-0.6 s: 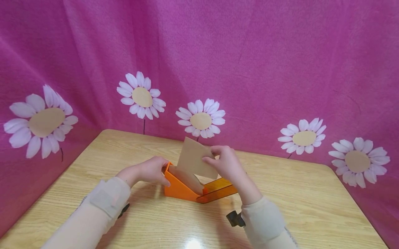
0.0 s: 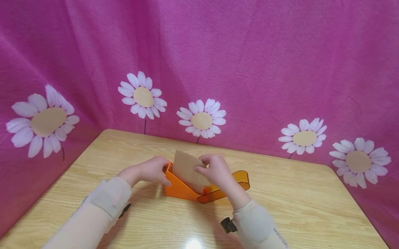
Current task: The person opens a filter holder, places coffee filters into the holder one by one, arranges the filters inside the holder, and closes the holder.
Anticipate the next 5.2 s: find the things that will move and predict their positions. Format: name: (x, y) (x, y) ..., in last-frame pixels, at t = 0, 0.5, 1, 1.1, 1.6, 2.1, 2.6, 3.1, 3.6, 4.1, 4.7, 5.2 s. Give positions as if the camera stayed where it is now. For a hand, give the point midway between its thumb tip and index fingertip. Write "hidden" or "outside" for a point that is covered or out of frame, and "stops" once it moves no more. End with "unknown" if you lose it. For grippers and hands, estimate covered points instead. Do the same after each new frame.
brown paper coffee filter: (189, 170) (187, 172) (184, 174) (183, 174) (183, 176) (186, 178) hidden hidden hidden hidden hidden hidden
orange filter holder with translucent hinged lid: (187, 190) (187, 189) (186, 189) (186, 189) (186, 189) (186, 189) (187, 189) (188, 189) (188, 189) (192, 187) (198, 185) (207, 183)
left hand: (175, 178) (175, 178) (175, 178) (175, 178) (176, 178) (175, 178) (176, 178) (176, 177) (176, 177) (182, 175) (190, 171) (199, 173)
right hand: (199, 168) (196, 173) (194, 177) (194, 177) (192, 180) (195, 174) (222, 165) (236, 180) (230, 173) (228, 166) stops

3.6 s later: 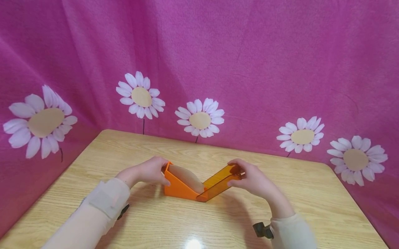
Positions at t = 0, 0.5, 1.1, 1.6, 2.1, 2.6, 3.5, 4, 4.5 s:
orange filter holder with translucent hinged lid: (187, 188) (191, 186) (197, 184) (206, 182) (210, 181) stops
left hand: (175, 177) (181, 175) (189, 171) (197, 173) (203, 172) (206, 173) stops
right hand: (228, 172) (227, 165) (224, 165) (225, 164) (222, 163) (220, 164) (215, 166) stops

